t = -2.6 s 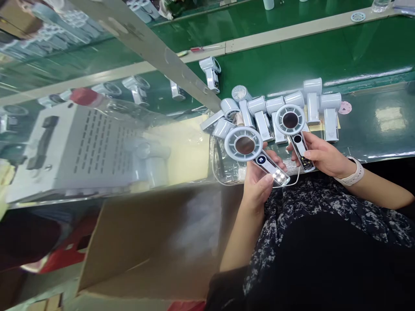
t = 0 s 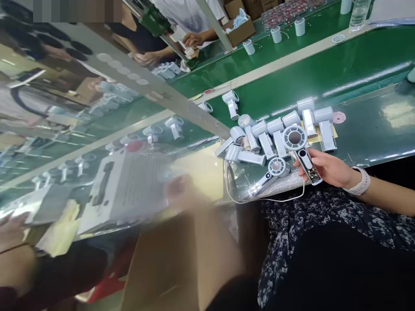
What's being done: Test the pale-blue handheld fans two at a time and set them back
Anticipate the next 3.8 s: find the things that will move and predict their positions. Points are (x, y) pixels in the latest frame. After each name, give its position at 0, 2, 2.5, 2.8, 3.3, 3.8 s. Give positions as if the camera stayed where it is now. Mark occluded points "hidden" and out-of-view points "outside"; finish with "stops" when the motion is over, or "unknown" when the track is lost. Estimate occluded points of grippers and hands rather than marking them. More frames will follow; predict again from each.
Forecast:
pale-blue handheld fan: (302, 152) hidden hidden hidden (321, 137) (315, 158)
clear bubble-wrap bag: hidden hidden hidden hidden (234, 190) (225, 180)

